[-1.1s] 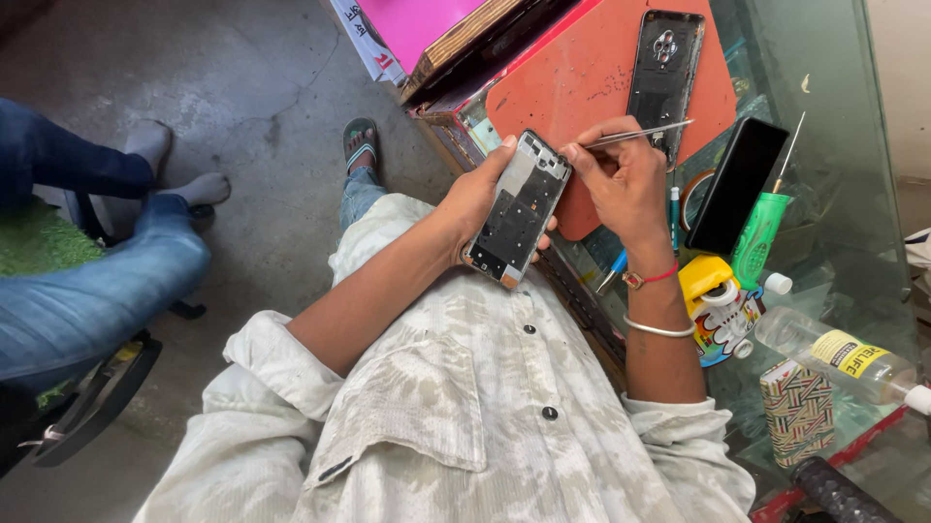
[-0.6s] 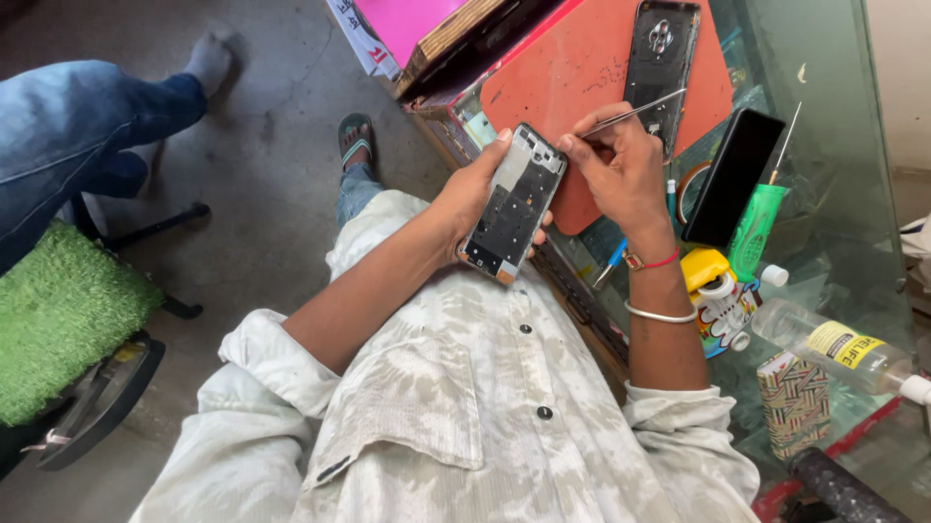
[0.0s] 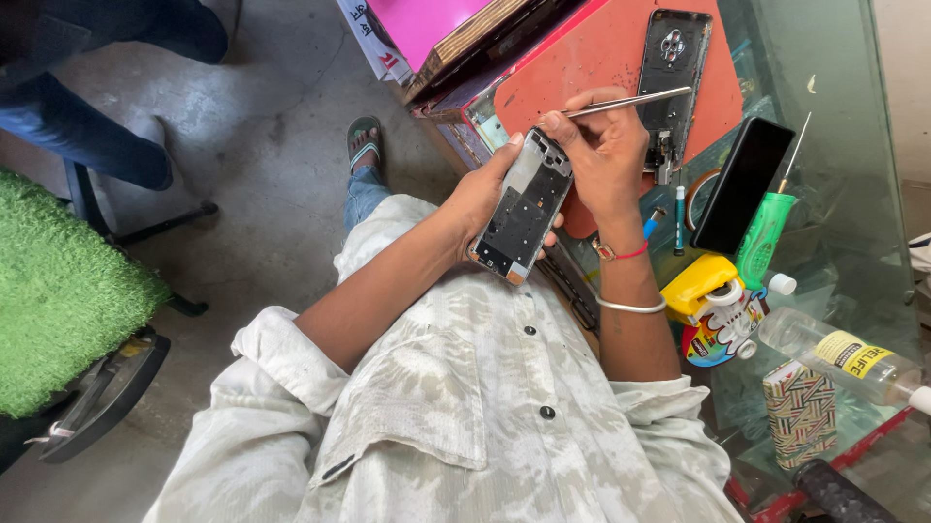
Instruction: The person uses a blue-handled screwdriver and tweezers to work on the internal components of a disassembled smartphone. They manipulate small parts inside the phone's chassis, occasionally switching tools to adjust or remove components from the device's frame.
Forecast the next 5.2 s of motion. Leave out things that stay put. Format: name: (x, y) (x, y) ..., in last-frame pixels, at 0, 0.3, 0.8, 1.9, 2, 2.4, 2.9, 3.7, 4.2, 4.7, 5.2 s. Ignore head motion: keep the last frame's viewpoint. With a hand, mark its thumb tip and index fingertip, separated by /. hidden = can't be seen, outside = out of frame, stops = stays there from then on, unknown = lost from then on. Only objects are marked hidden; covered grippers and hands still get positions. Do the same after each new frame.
disassembled smartphone chassis: (522, 205) (519, 208) (521, 207) (523, 202) (522, 208) (521, 209) (514, 209) (491, 220) (517, 265) (497, 221) (521, 148)
metal tweezers: (623, 103) (613, 108) (641, 132) (647, 148) (653, 154) (649, 154) (637, 163) (627, 120) hidden hidden hidden
left hand: (516, 134)/(559, 182) (515, 135)/(556, 182) (511, 135)/(554, 181) (506, 133)/(550, 182) (508, 133)/(552, 181) (508, 134)/(552, 181) (503, 135)/(545, 187) (481, 150)/(528, 197) (502, 199)/(555, 239) (484, 146)/(542, 192) (488, 37)/(578, 82)
right hand: (552, 120)/(576, 106) (545, 120)/(566, 108) (571, 134)/(592, 129) (589, 149)/(608, 146) (591, 149)/(610, 144) (588, 151)/(608, 146) (577, 157)/(596, 154) (577, 98)/(582, 77) unknown

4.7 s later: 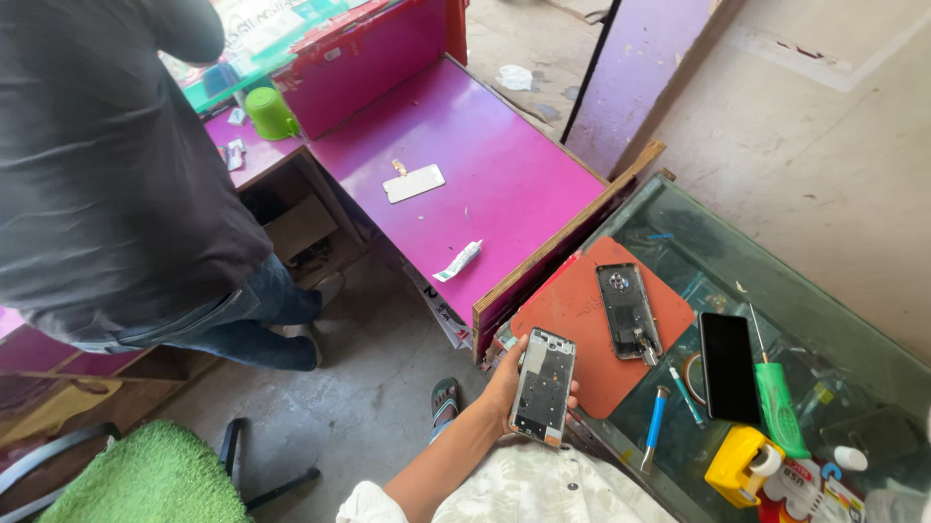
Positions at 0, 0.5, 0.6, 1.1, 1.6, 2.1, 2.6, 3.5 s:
disassembled smartphone chassis: (543, 386) (539, 328) (549, 318) (648, 393) (661, 406) (673, 417) (663, 410) (669, 411)
metal tweezers: hidden hidden hidden (731, 420) (730, 418) (865, 449) (837, 421) (783, 435)
left hand: (522, 334)/(570, 360) (507, 275)/(564, 287) (511, 267)/(577, 278) (589, 309)/(691, 368) (704, 509)/(775, 504) (653, 343)/(720, 393) (653, 354)/(696, 378) (655, 374)/(682, 389)
right hand: (693, 29)/(700, 37) (872, 217)/(864, 222) (908, 277)/(894, 279) (708, 399)/(695, 386) (725, 404)/(708, 382) (807, 433)/(847, 426) (765, 380)/(829, 407) (713, 386)/(783, 411)

